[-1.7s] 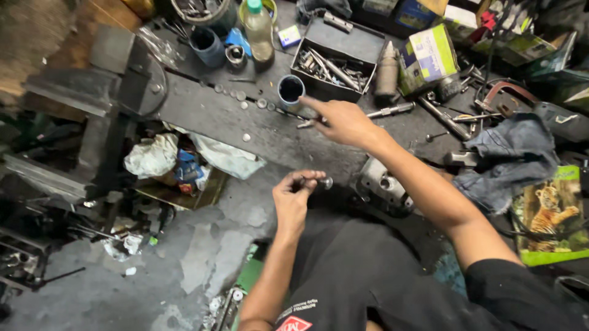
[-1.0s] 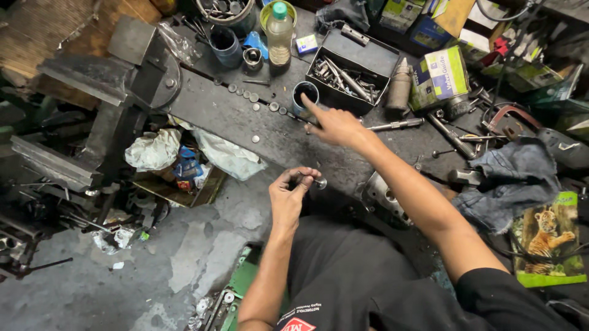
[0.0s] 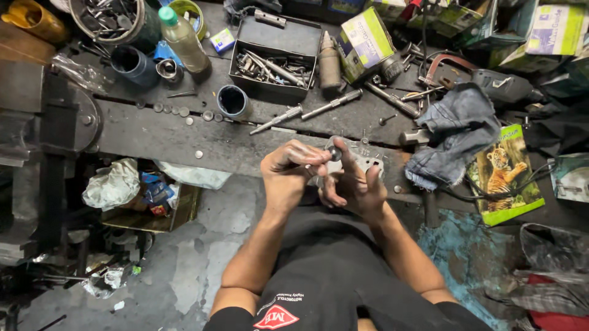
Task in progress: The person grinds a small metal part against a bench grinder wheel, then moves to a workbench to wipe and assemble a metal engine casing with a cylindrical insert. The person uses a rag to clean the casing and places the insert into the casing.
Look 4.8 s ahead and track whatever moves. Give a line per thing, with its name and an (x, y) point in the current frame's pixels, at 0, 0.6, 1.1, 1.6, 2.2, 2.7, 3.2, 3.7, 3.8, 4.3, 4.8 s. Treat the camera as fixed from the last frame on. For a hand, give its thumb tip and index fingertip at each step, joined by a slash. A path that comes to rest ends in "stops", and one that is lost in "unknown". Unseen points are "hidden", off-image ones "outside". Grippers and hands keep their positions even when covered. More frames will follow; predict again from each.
small metal engine valve: (333, 154) (341, 153) (354, 168) (345, 163) (354, 172) (352, 176) (351, 176) (345, 182) (346, 181) (346, 177) (341, 189)
gray metal engine casing: (357, 167) (357, 167) (357, 167) (357, 167) (357, 167) (357, 167) (349, 173) (347, 178) (346, 176) (348, 170) (342, 178)
left hand: (325, 165)/(315, 164) (334, 166)/(325, 166) (346, 174)/(331, 174) (335, 168)/(319, 170) (349, 204)/(350, 198) (331, 194)/(320, 157) (336, 207)/(321, 152) (335, 208)/(320, 158) (336, 206)/(320, 157) (337, 205)/(319, 153) (335, 213)/(313, 163)
right hand: (384, 170)/(337, 138) (349, 194)/(352, 144) (373, 193)/(354, 149) (366, 195)/(357, 173) (364, 171)/(361, 172) (353, 177)/(364, 170) (345, 184)/(353, 177) (337, 191)/(347, 185) (338, 189)/(347, 184) (341, 187)/(346, 180) (336, 199)/(341, 190)

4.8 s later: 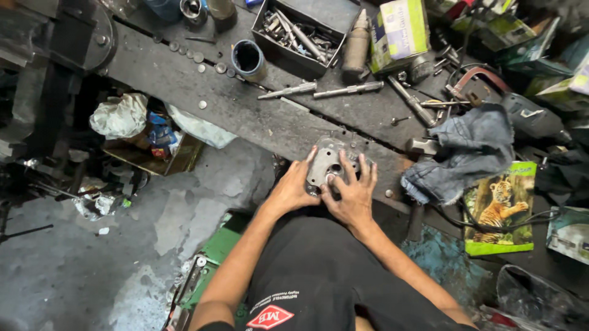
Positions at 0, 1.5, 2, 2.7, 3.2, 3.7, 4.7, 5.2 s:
small metal engine valve: (331, 179) (89, 110) (90, 114) (4, 94) (22, 91) (55, 95) (69, 97) (38, 94)
gray metal engine casing: (337, 169) (56, 102) (62, 103) outside outside (32, 87) (53, 88) (21, 85)
metal vise handle: hidden hidden hidden (16, 149) (62, 161) (14, 142) (76, 161) (46, 158)
left hand: (319, 201)/(312, 146) (107, 117)/(72, 125) (115, 121)/(89, 136) (49, 119)/(8, 130) (34, 153)/(55, 144) outside/(4, 120) (107, 148)/(119, 154) (40, 141)/(69, 128)
right hand: (323, 188)/(331, 180) (175, 140)/(171, 129) (121, 111)/(126, 83) (6, 88)/(22, 85) (30, 88)/(44, 84) (84, 104)/(87, 95) (93, 104)/(96, 92) (46, 96)/(61, 82)

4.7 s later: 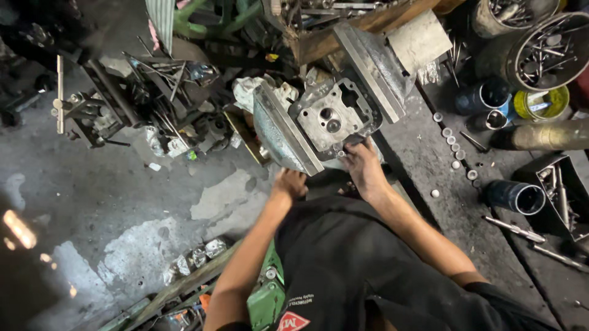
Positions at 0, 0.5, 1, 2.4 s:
small metal engine valve: (333, 126) (329, 122) (326, 119) (321, 114)
gray metal engine casing: (335, 118) (331, 113) (328, 110) (323, 105)
metal vise handle: (270, 161) (268, 157) (251, 139) hidden
left hand: (309, 170)/(306, 175) (272, 140)/(303, 144) (202, 84)/(215, 79) (218, 138)/(234, 145)
right hand: (352, 147)/(352, 132) (341, 132)/(346, 117) (340, 130)/(343, 120) (350, 138)/(349, 130)

